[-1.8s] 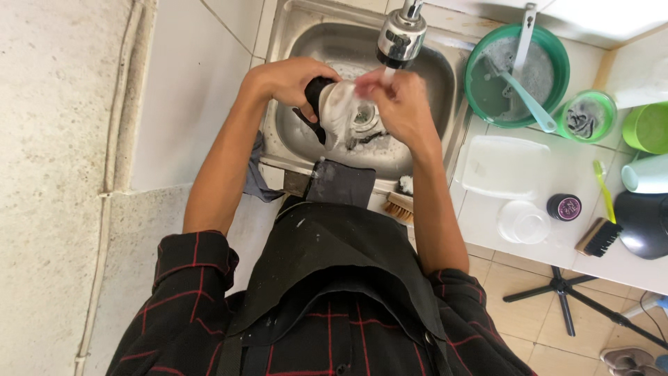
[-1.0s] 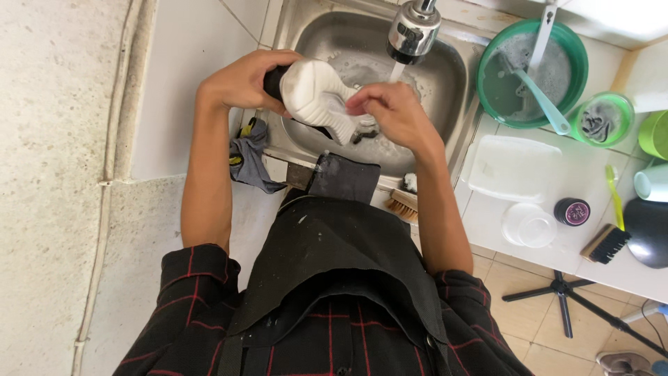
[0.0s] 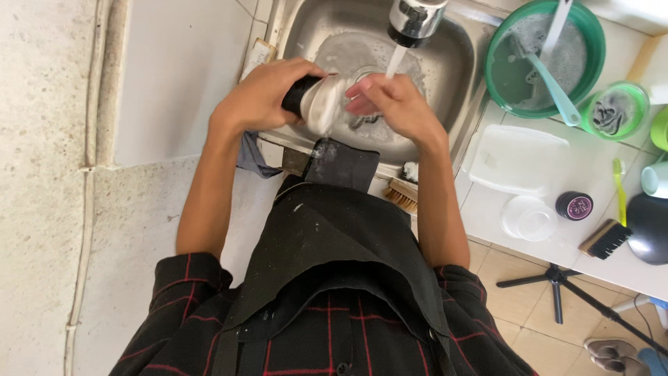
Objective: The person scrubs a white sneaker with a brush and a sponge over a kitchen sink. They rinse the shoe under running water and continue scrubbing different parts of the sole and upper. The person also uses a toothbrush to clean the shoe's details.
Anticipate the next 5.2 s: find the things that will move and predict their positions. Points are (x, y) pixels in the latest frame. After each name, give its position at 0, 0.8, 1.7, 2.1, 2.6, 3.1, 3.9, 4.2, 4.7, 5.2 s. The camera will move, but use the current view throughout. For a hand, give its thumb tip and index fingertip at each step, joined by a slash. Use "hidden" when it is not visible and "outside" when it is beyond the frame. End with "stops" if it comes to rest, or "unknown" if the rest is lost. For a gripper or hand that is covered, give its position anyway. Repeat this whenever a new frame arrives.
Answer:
black and red sneaker with white sole: (316, 101) (278, 132) (255, 138) (260, 124) (261, 133) stops
left hand: (299, 126)/(324, 83) (260, 196)/(274, 178) (248, 189)/(262, 175) (266, 158)/(274, 150) (319, 113)/(311, 104) (389, 79)/(406, 81) (364, 109)/(366, 104) (369, 108)/(372, 107) (373, 120)/(371, 102) (397, 192)/(399, 168)
right hand: (365, 78)/(360, 102) (288, 149)/(281, 155) (361, 90)/(357, 106) (359, 97)/(354, 120) (370, 94)/(365, 93) (367, 78)/(360, 98) outside outside (395, 77)/(401, 68) (384, 188)/(386, 175)

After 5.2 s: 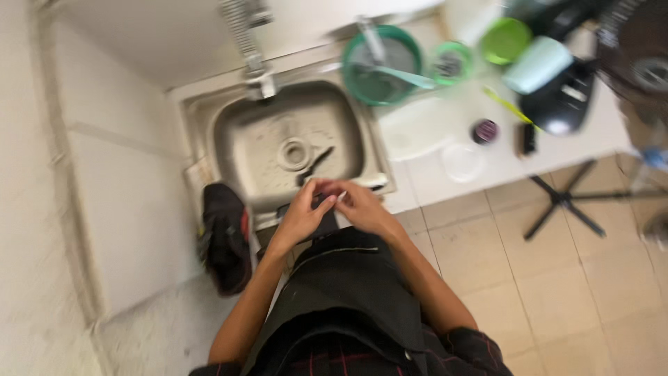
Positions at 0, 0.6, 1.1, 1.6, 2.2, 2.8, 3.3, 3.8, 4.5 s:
black and red sneaker with white sole: (227, 238) (227, 238) (227, 238) (227, 238) (227, 238) (227, 238) (227, 238) (227, 238) (211, 201)
left hand: (341, 197)/(334, 181) (508, 193)/(498, 182) (593, 139)/(572, 133) (596, 125)/(581, 112) (602, 118)/(612, 92) (585, 125)/(592, 103) (595, 123)/(612, 94) (430, 169)/(429, 157) (220, 251)/(204, 243)
right hand: (333, 202)/(329, 193) (571, 152)/(582, 136) (595, 89)/(586, 101) (615, 105)/(602, 114) outside outside outside (424, 196)/(426, 195) (247, 236)/(250, 236)

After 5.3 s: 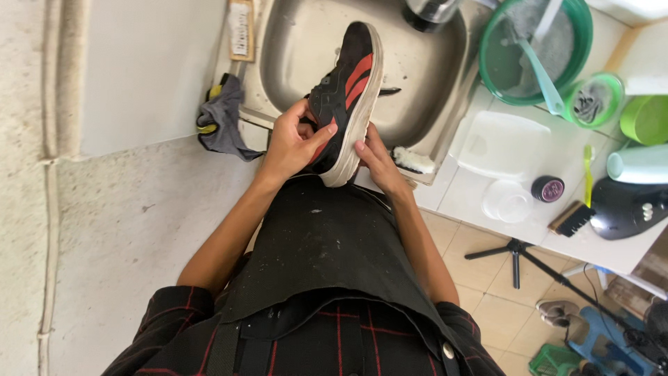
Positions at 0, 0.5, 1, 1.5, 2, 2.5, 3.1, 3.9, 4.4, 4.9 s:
black and red sneaker with white sole: (347, 102) (382, 101) (385, 102) (376, 109) (354, 154) (338, 128) (292, 129) (353, 111) (437, 128) (441, 142)
light blue scrub brush: (538, 71) (538, 71) (538, 71) (538, 71) (538, 71) (538, 71) (538, 71) (538, 71) (515, 57) (534, 62)
left hand: (339, 131)/(325, 121) (364, 134)/(356, 105) (356, 140)/(361, 115) (336, 140)/(343, 125) (255, 94)/(267, 94) (338, 169)/(294, 110) (274, 143)/(279, 128) (335, 152)/(309, 101) (405, 145)/(397, 114) (407, 155)/(385, 120)
right hand: (361, 142)/(357, 117) (381, 138)/(380, 113) (376, 145)/(380, 116) (376, 156)/(375, 127) (393, 147)/(367, 144) (375, 151)/(355, 147) (332, 180)/(339, 125) (421, 115)/(423, 108) (516, 74)/(529, 53) (540, 81)/(557, 46)

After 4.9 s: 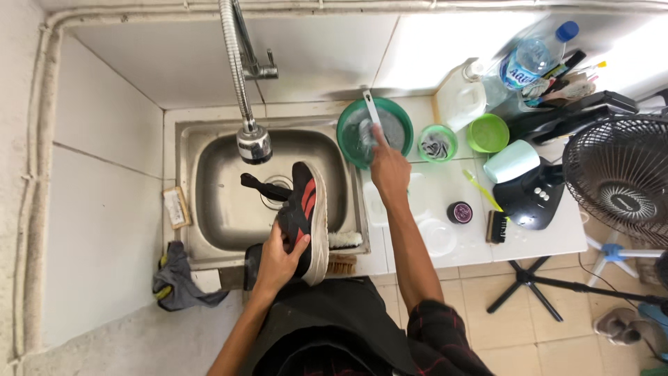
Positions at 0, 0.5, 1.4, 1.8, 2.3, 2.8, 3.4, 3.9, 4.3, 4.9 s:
black and red sneaker with white sole: (306, 221) (278, 239) (259, 272) (258, 270) (257, 266) (255, 268) (252, 269) (249, 270) (245, 274) (246, 282)
light blue scrub brush: (376, 146) (371, 138) (306, 253) (310, 258) (313, 233) (302, 278) (302, 285) (311, 253) (286, 299) (309, 241)
left hand: (310, 241)/(290, 224) (277, 254)/(264, 246) (254, 276)/(247, 264) (251, 280)/(245, 262) (254, 282)/(248, 266) (249, 282)/(243, 262) (246, 287)/(240, 269) (242, 284)/(236, 264) (239, 298)/(230, 279) (239, 306)/(235, 285)
right hand: (375, 156)/(372, 135) (368, 160)/(368, 134) (281, 283)/(278, 269) (282, 283)/(276, 270) (293, 263)/(287, 250) (283, 298)/(273, 288) (284, 298)/(273, 286) (286, 273)/(280, 265) (270, 316)/(265, 306) (292, 251)/(287, 240)

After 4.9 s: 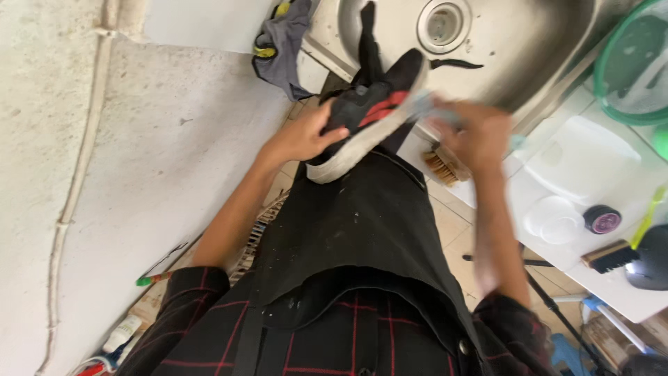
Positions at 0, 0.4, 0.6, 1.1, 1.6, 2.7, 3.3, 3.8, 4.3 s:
black and red sneaker with white sole: (367, 115) (371, 117) (370, 108) (373, 107) (376, 103) (374, 102) (374, 107) (400, 63) (405, 63)
light blue scrub brush: (454, 120) (417, 148) (453, 110) (464, 102) (426, 127) (419, 128) (480, 53) (490, 83) (490, 92)
left hand: (345, 135)/(353, 108) (349, 133)/(340, 100) (356, 134)/(346, 99) (355, 127)/(353, 101) (362, 130)/(352, 99) (349, 123)/(347, 95) (344, 131)/(346, 107) (362, 84)/(353, 64) (435, 117)/(435, 81)
right hand: (436, 120)/(441, 104) (427, 143)/(427, 132) (423, 121)/(427, 104) (425, 112)/(435, 96) (408, 127)/(412, 114) (416, 123)/(398, 115) (463, 50)/(478, 30) (419, 110)/(487, 32) (493, 110)/(488, 61)

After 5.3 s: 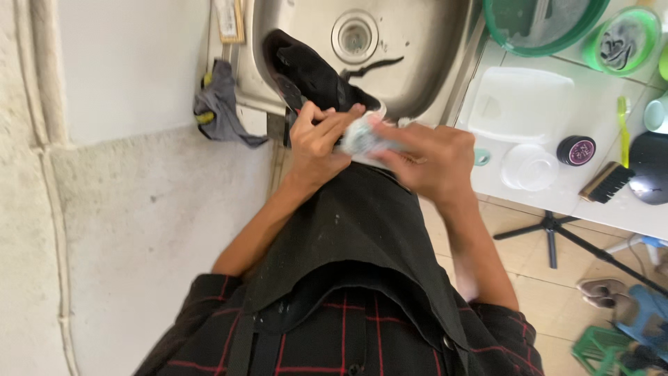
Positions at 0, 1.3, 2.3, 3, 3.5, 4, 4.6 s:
black and red sneaker with white sole: (322, 89) (406, 83) (301, 117) (277, 135) (263, 137) (260, 140) (256, 143)
light blue scrub brush: (402, 145) (530, 46) (346, 167) (334, 149) (303, 179) (311, 156) (330, 122)
left hand: (360, 130)/(363, 113) (422, 125)/(418, 95) (341, 170)/(327, 162) (286, 193)/(281, 180) (260, 196)/(255, 186) (250, 193)/(244, 184) (247, 203)/(236, 186)
right hand: (386, 142)/(384, 129) (517, 28)/(532, 14) (329, 172)/(324, 162) (305, 166)/(306, 148) (285, 188)/(286, 168) (287, 166)/(292, 149) (305, 129)/(310, 110)

